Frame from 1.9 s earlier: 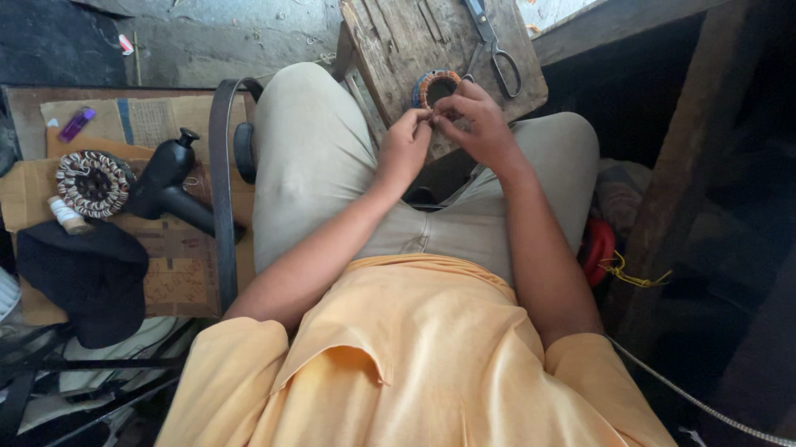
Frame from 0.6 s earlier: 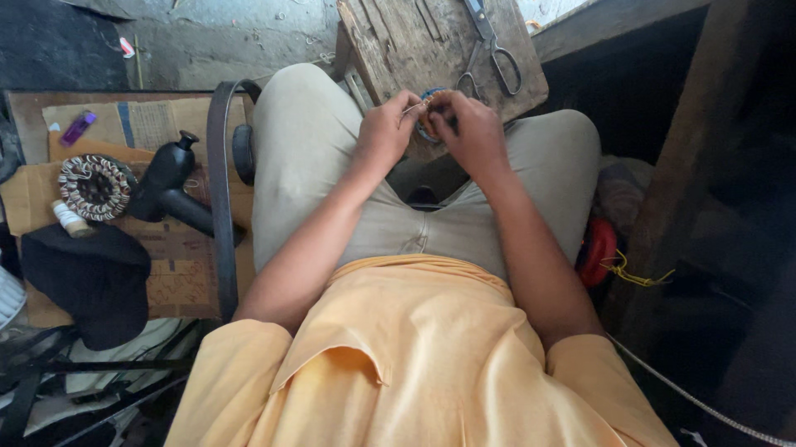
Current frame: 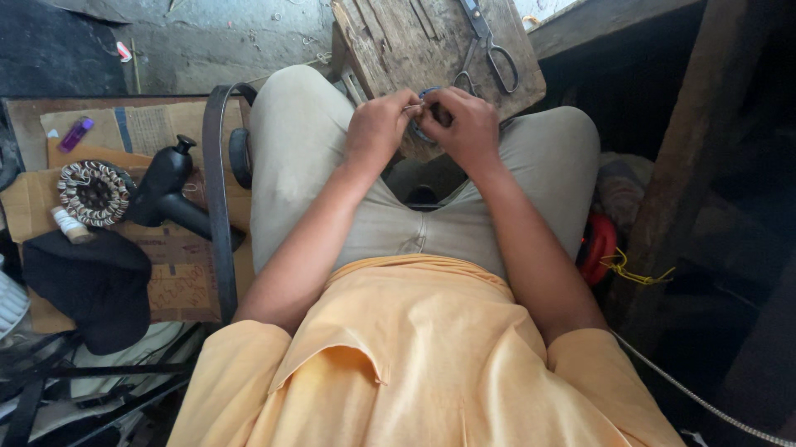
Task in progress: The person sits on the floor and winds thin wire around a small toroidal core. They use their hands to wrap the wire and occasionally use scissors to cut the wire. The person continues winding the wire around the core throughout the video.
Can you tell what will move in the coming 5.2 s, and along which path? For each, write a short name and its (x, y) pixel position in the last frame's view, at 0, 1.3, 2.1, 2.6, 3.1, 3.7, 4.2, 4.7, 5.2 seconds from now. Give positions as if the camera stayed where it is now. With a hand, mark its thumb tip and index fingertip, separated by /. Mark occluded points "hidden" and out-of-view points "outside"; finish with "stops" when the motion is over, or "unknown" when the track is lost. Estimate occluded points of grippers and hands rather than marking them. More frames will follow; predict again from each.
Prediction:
small copper-wound toroidal core: (433, 114) (433, 115) (434, 115) (436, 111) (433, 92) stops
thin white winding string: (415, 108) (411, 111) (413, 110) (421, 111) (427, 115) (433, 132) (473, 88) (490, 70) (471, 84)
left hand: (419, 109)/(414, 104) (420, 109)/(419, 108) (411, 106)/(406, 105) (410, 112)/(403, 109) (415, 126)/(410, 124) (427, 120)/(445, 110) (435, 97)/(447, 48) (433, 88)/(434, 40) (432, 82)/(441, 43)
right hand: (421, 113)/(427, 101) (434, 115)/(437, 101) (432, 114)/(438, 108) (424, 126)/(460, 80) (449, 117)/(450, 67) (420, 178)/(411, 169) (499, 138)/(477, 155) (562, 111)/(545, 142) (507, 95)/(519, 91)

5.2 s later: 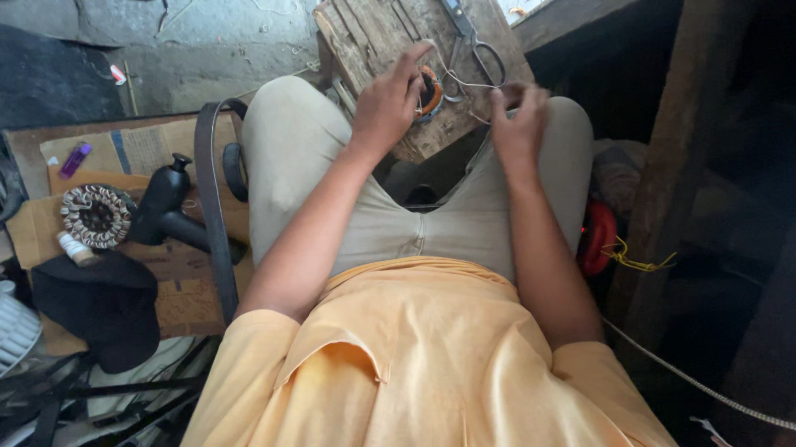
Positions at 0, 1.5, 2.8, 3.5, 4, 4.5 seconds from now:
small copper-wound toroidal core: (422, 92) (406, 77) (424, 91) stops
thin white winding string: (458, 79) (444, 57) (455, 72) (455, 69) (451, 64) (449, 63)
left hand: (419, 81)/(424, 42) (395, 55)/(395, 15) (420, 76)/(431, 39) (423, 79)/(433, 43) (412, 87)/(423, 77) (415, 98)/(422, 98)
right hand: (495, 88)/(506, 83) (445, 104)/(448, 108) (432, 124)/(435, 118) (429, 116)/(440, 117) (430, 122)/(445, 108) (427, 121)/(443, 106)

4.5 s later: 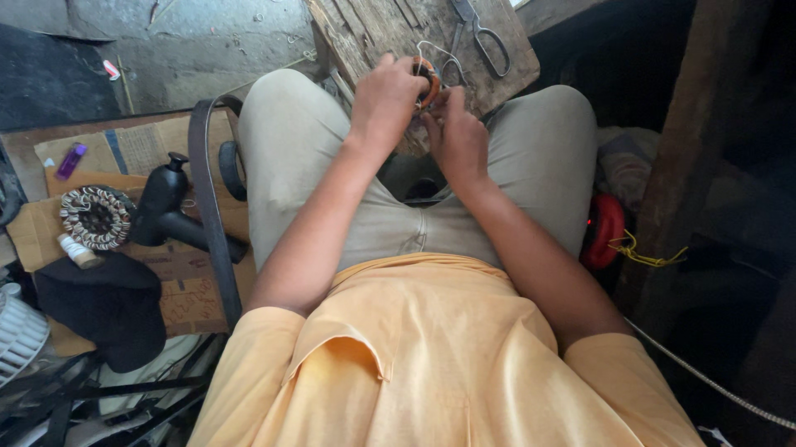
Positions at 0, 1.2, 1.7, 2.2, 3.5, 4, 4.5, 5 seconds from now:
thin white winding string: (448, 55) (468, 65) (439, 78) (436, 86) (456, 169) (496, 211) (461, 180) (437, 115)
left hand: (412, 92)/(420, 92) (404, 80)/(415, 72) (417, 88)/(422, 75) (422, 91)/(420, 71) (429, 92)/(429, 74) (425, 95)/(428, 88) (422, 114)/(428, 83) (421, 119)/(425, 83)
right hand: (425, 115)/(441, 100) (486, 94)/(483, 60) (434, 112)/(434, 88) (425, 104)/(431, 97) (494, 238)/(493, 245) (642, 343)/(638, 360) (501, 220)/(508, 191) (446, 118)/(445, 138)

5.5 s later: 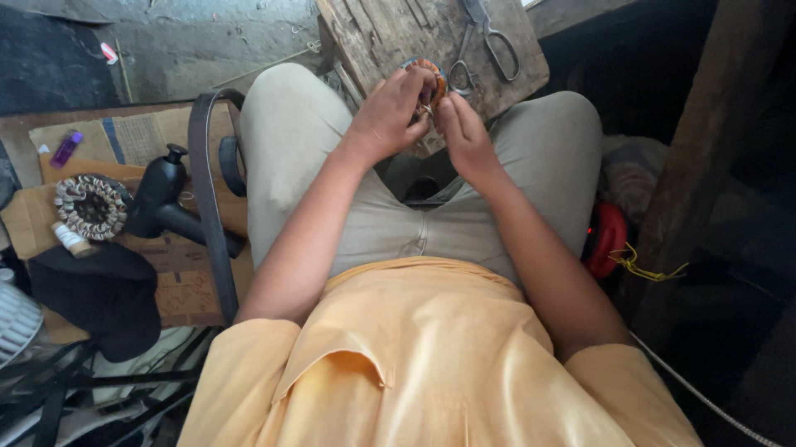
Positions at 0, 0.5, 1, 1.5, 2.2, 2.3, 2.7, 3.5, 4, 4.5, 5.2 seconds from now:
thin white winding string: (434, 113) (448, 105) (457, 120) (486, 107) (484, 100) (484, 102) (481, 106) (452, 89) (457, 90) (470, 93) (473, 91)
left hand: (427, 116)/(428, 84) (426, 122)/(421, 84) (434, 107)/(425, 73) (435, 98)/(429, 91) (436, 100)/(429, 90) (435, 99)/(428, 89) (431, 94)/(424, 87) (419, 76)/(413, 72) (420, 77)/(415, 72) (430, 97)/(427, 88) (433, 100)/(427, 90)
right hand: (444, 103)/(437, 116) (455, 60)/(449, 87) (457, 44)/(442, 67) (530, 109)/(547, 94) (492, 137)/(497, 123) (480, 128)/(486, 119) (487, 124)/(482, 118) (471, 112)/(473, 108) (448, 114)/(450, 108) (436, 116)/(448, 112) (437, 112)/(447, 107)

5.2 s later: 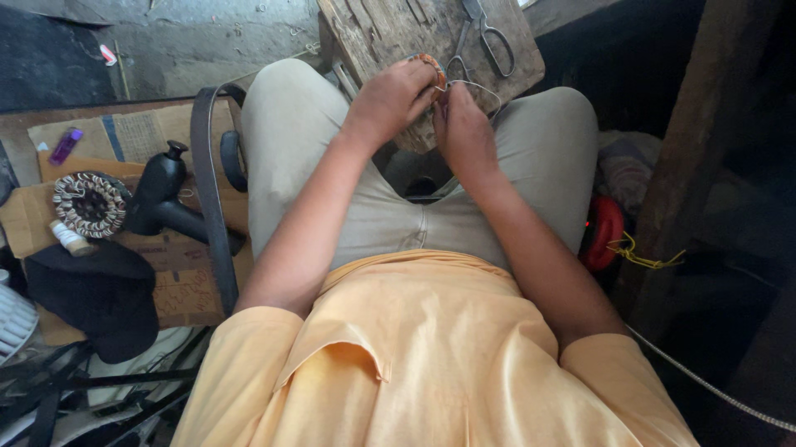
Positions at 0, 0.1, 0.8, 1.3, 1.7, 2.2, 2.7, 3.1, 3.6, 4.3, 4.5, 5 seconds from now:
thin white winding string: (474, 84) (476, 83) (479, 83) (479, 85) (480, 86) (437, 88) (482, 147) (492, 131) (438, 104) (445, 100) (446, 107) (453, 109)
left hand: (434, 93)/(428, 84) (434, 90)/(428, 83) (427, 96)/(422, 76) (428, 97)/(421, 79) (428, 97)/(421, 81) (428, 96)/(420, 79) (430, 91)/(422, 77) (435, 88)/(429, 76) (436, 88)/(431, 77) (434, 89)/(435, 82) (436, 107)/(439, 87) (438, 118)/(437, 91)
right hand: (438, 105)/(448, 100) (437, 110)/(446, 95) (438, 107)/(448, 100) (439, 107)/(448, 101) (440, 101)/(445, 92) (443, 89)/(449, 83) (595, 188)/(581, 186) (532, 202)/(528, 178) (433, 111)/(446, 106) (479, 77)/(478, 101) (477, 82)/(478, 108) (493, 68)/(489, 95)

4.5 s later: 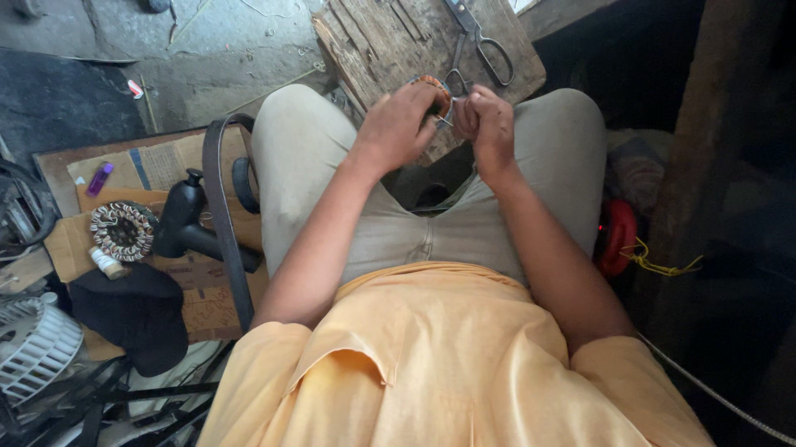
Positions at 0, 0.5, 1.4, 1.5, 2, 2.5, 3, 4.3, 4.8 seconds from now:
thin white winding string: (445, 122) (453, 122) (443, 109) (446, 105) (476, 85) (487, 107) (478, 113) (493, 113) (508, 97)
right hand: (474, 96)/(477, 120) (491, 80)/(489, 107) (483, 29)/(483, 58) (482, 29)/(481, 58) (512, 54)/(503, 83) (527, 104)/(516, 134) (511, 114)/(494, 143) (520, 123)/(488, 142) (613, 94)/(564, 96)

